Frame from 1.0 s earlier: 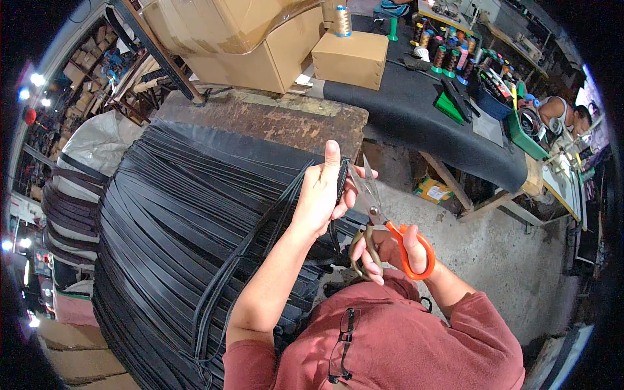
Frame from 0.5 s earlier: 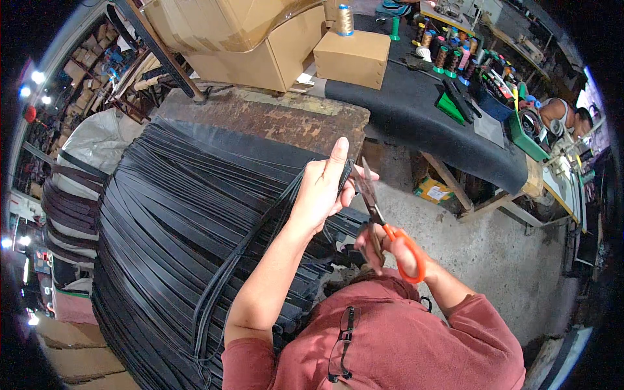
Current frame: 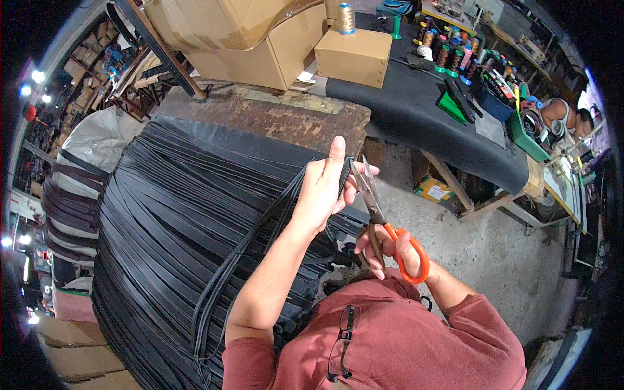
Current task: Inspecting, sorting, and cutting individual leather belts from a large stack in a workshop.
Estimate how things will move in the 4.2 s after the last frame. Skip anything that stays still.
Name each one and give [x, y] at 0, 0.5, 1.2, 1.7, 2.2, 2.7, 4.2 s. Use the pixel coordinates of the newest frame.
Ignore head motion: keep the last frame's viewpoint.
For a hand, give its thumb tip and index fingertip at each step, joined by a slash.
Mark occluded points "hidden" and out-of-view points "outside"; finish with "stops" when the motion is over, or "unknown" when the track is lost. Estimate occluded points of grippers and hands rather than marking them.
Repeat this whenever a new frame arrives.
left hand: [338, 139]/[368, 174] [341, 138]/[368, 168] [344, 142]/[371, 168] [343, 143]/[373, 165] [341, 143]/[367, 163] [349, 146]/[371, 169] [343, 143]/[369, 163]
right hand: [411, 233]/[361, 250] [434, 208]/[365, 265] [426, 220]/[365, 265] [420, 222]/[361, 261] [396, 231]/[383, 257] [411, 221]/[374, 253] [421, 221]/[364, 254]

